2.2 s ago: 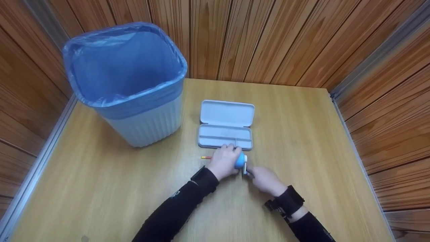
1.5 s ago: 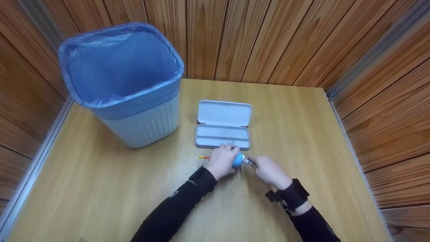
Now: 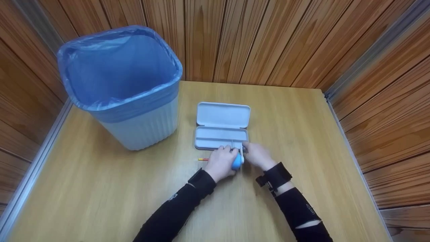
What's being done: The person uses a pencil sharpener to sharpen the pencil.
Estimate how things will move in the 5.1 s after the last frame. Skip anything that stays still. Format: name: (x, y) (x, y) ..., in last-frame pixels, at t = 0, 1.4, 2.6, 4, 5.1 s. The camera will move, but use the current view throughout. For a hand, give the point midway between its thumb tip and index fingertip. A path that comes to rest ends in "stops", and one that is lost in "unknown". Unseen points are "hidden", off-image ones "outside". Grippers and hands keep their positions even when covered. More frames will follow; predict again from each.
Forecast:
right hand: (248, 152) (251, 177) (250, 160) (247, 167) (252, 171)

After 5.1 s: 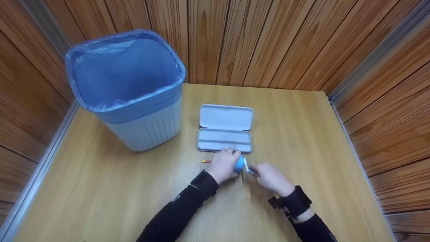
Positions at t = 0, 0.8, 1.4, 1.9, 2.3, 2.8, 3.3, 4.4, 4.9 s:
right hand: (255, 174) (254, 158) (249, 156) (247, 161) (248, 168) (253, 180) (254, 177) (252, 154) (250, 158)

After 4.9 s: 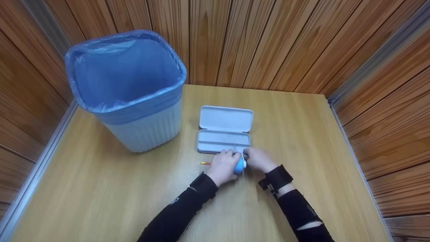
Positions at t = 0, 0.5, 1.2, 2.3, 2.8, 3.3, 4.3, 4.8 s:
right hand: (250, 160) (248, 169) (254, 183) (251, 155) (251, 157) (248, 165) (256, 183) (255, 165)

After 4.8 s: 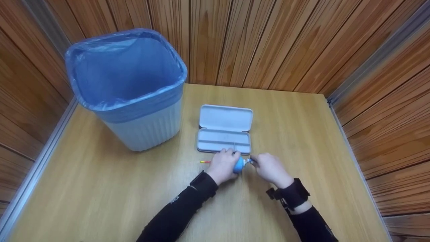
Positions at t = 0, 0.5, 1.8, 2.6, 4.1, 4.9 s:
right hand: (255, 164) (253, 155) (251, 178) (253, 167) (249, 171) (254, 182)

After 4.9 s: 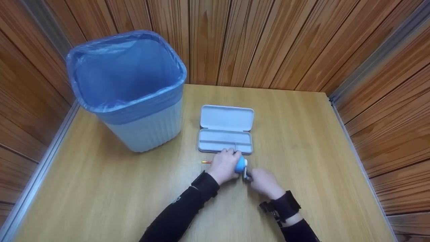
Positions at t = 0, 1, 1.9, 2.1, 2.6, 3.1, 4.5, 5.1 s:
right hand: (256, 182) (254, 157) (248, 166) (248, 169) (254, 182) (254, 174) (251, 155) (247, 164)

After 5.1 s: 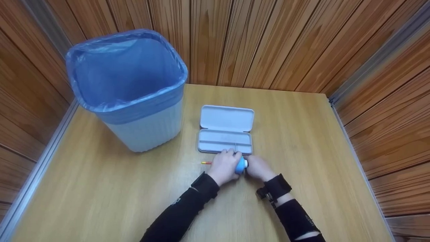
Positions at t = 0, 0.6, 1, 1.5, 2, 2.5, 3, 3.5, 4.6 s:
left hand: (242, 166) (241, 166) (242, 166) (242, 166) (241, 166) (242, 166) (242, 166) (242, 166) (230, 151)
right hand: (246, 165) (251, 178) (254, 182) (253, 177) (255, 162) (252, 155) (249, 161) (250, 173) (257, 164)

